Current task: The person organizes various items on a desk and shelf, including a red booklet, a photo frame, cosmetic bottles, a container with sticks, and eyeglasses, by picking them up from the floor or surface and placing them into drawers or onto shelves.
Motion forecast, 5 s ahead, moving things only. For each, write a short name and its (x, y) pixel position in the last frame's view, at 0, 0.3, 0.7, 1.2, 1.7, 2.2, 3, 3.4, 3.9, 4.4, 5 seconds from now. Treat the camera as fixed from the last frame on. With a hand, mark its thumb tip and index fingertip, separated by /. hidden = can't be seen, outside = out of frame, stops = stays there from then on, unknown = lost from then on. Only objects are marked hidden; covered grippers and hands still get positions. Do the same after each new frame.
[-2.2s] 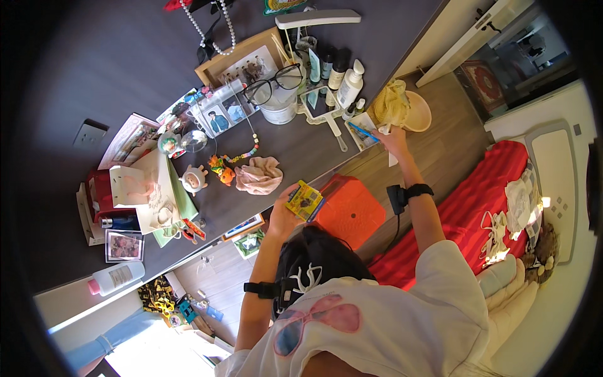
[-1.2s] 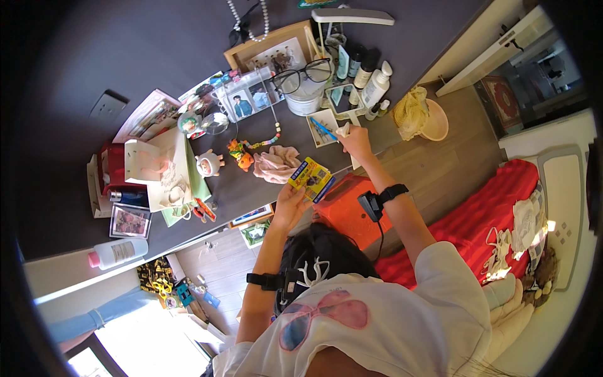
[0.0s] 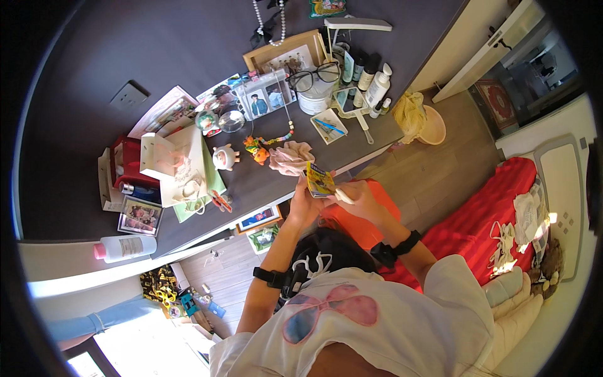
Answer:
yellow and blue card: (319, 180) (356, 141) (393, 158) (401, 165) (404, 161) (378, 155) (428, 10) outside outside outside outside
black photo card: (318, 192) (302, 184) (308, 163) (343, 100) (351, 94) stops
white tissue: (344, 196) (371, 173) (388, 196) (398, 196) (404, 190) (407, 157) (464, 42) (458, 8) (483, 21) (484, 67) (448, 111)
left hand: (307, 175)/(322, 167) (295, 182)/(304, 159) (301, 157)/(305, 156) (343, 107)/(341, 101) (352, 110)/(339, 96) (374, 154)/(374, 145) (400, 83)/(396, 53) (421, 36)/(432, 0) (429, 25)/outside (438, 21)/outside (421, 79)/(420, 51)
right hand: (330, 200)/(333, 191) (370, 153)/(364, 154) (387, 170)/(387, 168) (397, 176)/(395, 178) (400, 172)/(398, 172) (391, 164)/(388, 158) (433, 27)/(433, 30) (436, 3)/(442, 14) (454, 5)/(466, 22) (464, 55)/(466, 65) (460, 91)/(449, 98)

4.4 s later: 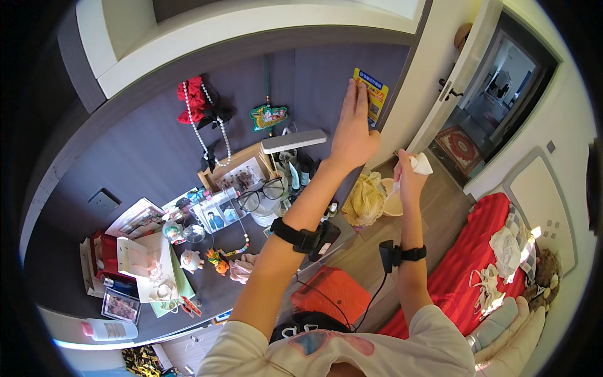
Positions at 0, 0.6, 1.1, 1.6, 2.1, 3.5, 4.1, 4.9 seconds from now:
white tissue: (419, 165) (384, 219) (326, 259) (297, 299) (317, 234) (280, 238) stops
orange figurine: (218, 262) (218, 262) (218, 262) (218, 262) (218, 262) (226, 248) (251, 228) (248, 163)
round white sheep figurine: (191, 261) (191, 261) (191, 261) (191, 261) (191, 261) (191, 261) (191, 261) (209, 260)
left hand: (369, 128)/(360, 85) (358, 190)/(355, 161) (318, 275)/(315, 272) (292, 297)/(292, 292) (276, 303)/(277, 295) (243, 318)/(244, 312) (252, 298)/(248, 289) (216, 265)/(203, 253)
right hand: (402, 150)/(405, 159) (402, 187)/(390, 199) (330, 255)/(329, 248) (306, 297)/(301, 291) (325, 238)/(328, 239) (223, 261)/(219, 248) (239, 239)/(230, 236) (227, 179)/(221, 170)

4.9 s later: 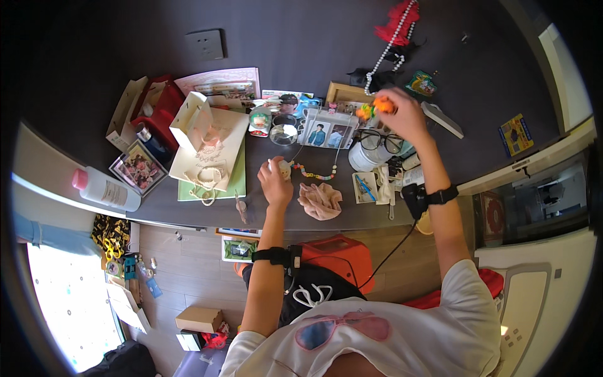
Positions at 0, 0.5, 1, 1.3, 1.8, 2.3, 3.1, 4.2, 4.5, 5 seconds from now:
orange figurine: (375, 107) (366, 151) (344, 155) (345, 150) (352, 145) (352, 145) (352, 145) hidden hidden hidden
round white sheep figurine: (282, 169) (282, 169) (283, 169) (284, 168) (273, 151) (263, 141) (263, 141) hidden hidden hidden
small dark bottle with white label: hidden hidden hidden hidden hidden hidden hidden (139, 255) (140, 256) (141, 276)
left hand: (285, 177)/(281, 159) (288, 179)/(281, 160) (287, 180)/(281, 159) (290, 179)/(282, 157) (280, 156)/(266, 143) (329, 226)/(331, 208) (165, 316)/(166, 312) (154, 286)/(157, 286) (155, 285)/(158, 284) (142, 272)/(136, 268)
right hand: (381, 109)/(381, 97) (374, 156)/(371, 144) (350, 154)/(349, 150) (349, 152)/(344, 138) (371, 222)/(371, 216) (333, 243)/(332, 240) (182, 298)/(183, 296) (140, 255)/(138, 254) (141, 254)/(139, 255) (142, 273)/(139, 275)

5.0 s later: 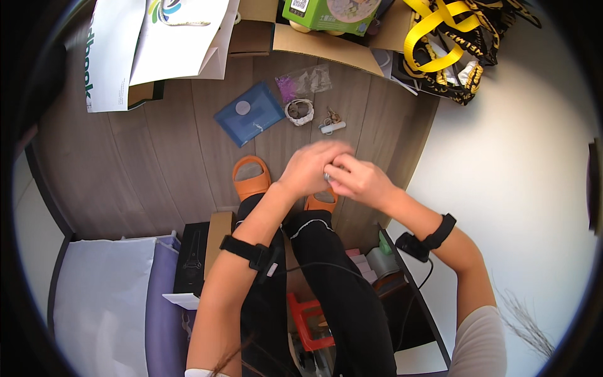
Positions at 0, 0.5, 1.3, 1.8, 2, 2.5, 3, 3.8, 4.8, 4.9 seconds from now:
blue plastic pouch: (249, 114) (249, 114) (249, 114) (249, 114) (249, 114) (249, 114) (249, 114) (263, 125) (375, 248) (407, 274)
clear bag with purple contents: (302, 82) (302, 82) (302, 82) (302, 82) (302, 82) (294, 86) (281, 114) (256, 125) (409, 272) (435, 294)
white wristwatch: (300, 111) (300, 111) (270, 124) (193, 144) (200, 132) (202, 135) (196, 138) (202, 136) (360, 249) (424, 270)
small dark bottle with white label: (329, 175) (280, 150) (261, 162) (209, 174) (216, 163) (217, 167) (212, 168) (217, 169) (325, 282) (384, 300)
small dark bottle with yellow label: hidden hidden (245, 169) (200, 187) (207, 176) (207, 179) (203, 181) (207, 181) (310, 295) (375, 312)
metal key ring with clip: (332, 117) (332, 117) (322, 121) hidden hidden hidden hidden hidden (395, 295) (412, 314)
left hand: (339, 174)/(350, 145) (290, 157)/(290, 138) (263, 146)/(260, 134) (202, 158)/(199, 152) (208, 148)/(205, 143) (211, 149)/(209, 143) (205, 153)/(203, 148) (209, 152)/(207, 147) (342, 266)/(343, 257) (385, 304)/(389, 297)
right hand: (340, 177)/(333, 166) (339, 129)/(336, 111) (313, 121)/(328, 109) (294, 138)/(289, 127) (293, 140)/(288, 130) (315, 89)/(315, 69) (305, 106)/(304, 104) (282, 121)/(285, 110) (384, 271)/(379, 248) (397, 301)/(395, 283)

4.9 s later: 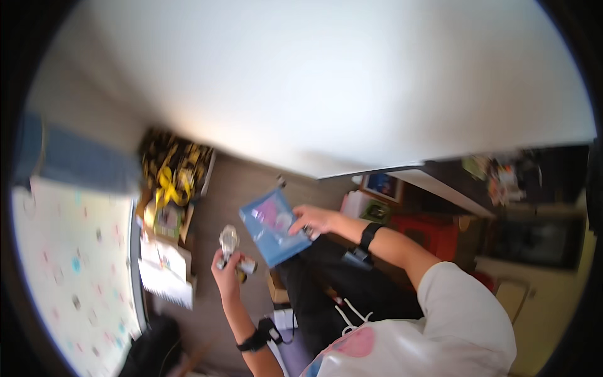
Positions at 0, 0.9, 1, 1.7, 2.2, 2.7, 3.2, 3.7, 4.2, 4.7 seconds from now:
blue plastic pouch: (275, 227) (510, 166) (512, 159) (479, 110) (497, 114) stops
clear bag with purple contents: (275, 217) (529, 164) (531, 157) (495, 107) hidden hidden hidden hidden hidden hidden
white wristwatch: (229, 238) (461, 218) (463, 218) (446, 225) (483, 194) (492, 195) (480, 136) (470, 102) (492, 107) (492, 107)
small dark bottle with white label: (246, 265) (479, 253) (481, 252) (467, 255) (504, 233) (520, 232) (499, 235) (493, 245) (501, 216) (523, 191)
small dark bottle with yellow label: (240, 275) (485, 261) (488, 259) (502, 248) (512, 240) (528, 236) (506, 243) (500, 255) (508, 230) (527, 206)
metal key ring with clip: (310, 232) (515, 192) (516, 184) (516, 155) (514, 134) (497, 146) (475, 162) (487, 158) (499, 154) (503, 178)
small white tube: hidden hidden hidden hidden (517, 148) (502, 159) (483, 171) (491, 178) (499, 185) (507, 193)
left hand: (240, 267)/(236, 264) (449, 239)/(445, 231) (452, 238)/(448, 229) (438, 244)/(432, 237) (471, 216)/(468, 208) (489, 216)/(484, 205) (468, 218)/(461, 200) (462, 228)/(455, 213) (465, 196)/(459, 190) (486, 167)/(484, 166)
right hand: (287, 244)/(280, 237) (515, 176)/(513, 170) (518, 169)/(515, 166) (484, 111)/(488, 112) (517, 122)/(513, 120) (479, 195)/(474, 181) (479, 137)/(474, 144) (462, 107)/(464, 110) (509, 150)/(500, 128) (506, 173)/(502, 173)

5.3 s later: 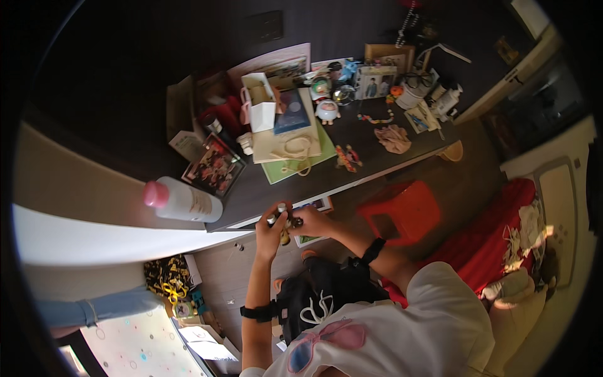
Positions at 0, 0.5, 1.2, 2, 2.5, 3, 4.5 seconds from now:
small dark bottle with white label: (282, 213) (248, 188) (257, 172) (251, 166) stops
small dark bottle with yellow label: (285, 236) (248, 180) (245, 158) stops
metal key ring with clip: (296, 222) (331, 227) (353, 239) (306, 212) (264, 221) (251, 184) (252, 184)
small white tube: hidden hidden hidden (326, 223) (298, 227) (305, 212) (309, 219)
left hand: (285, 214)/(285, 205) (261, 177)/(259, 176) (269, 180)/(254, 172) (290, 219)/(302, 208) (251, 215)/(260, 213) (260, 193)/(251, 182) (284, 228)/(285, 221)
right hand: (291, 231)/(296, 224) (320, 227)/(319, 222) (342, 237)/(343, 238) (322, 202)/(305, 195) (279, 206)/(271, 205) (296, 187)/(290, 186) (313, 223)/(309, 217)

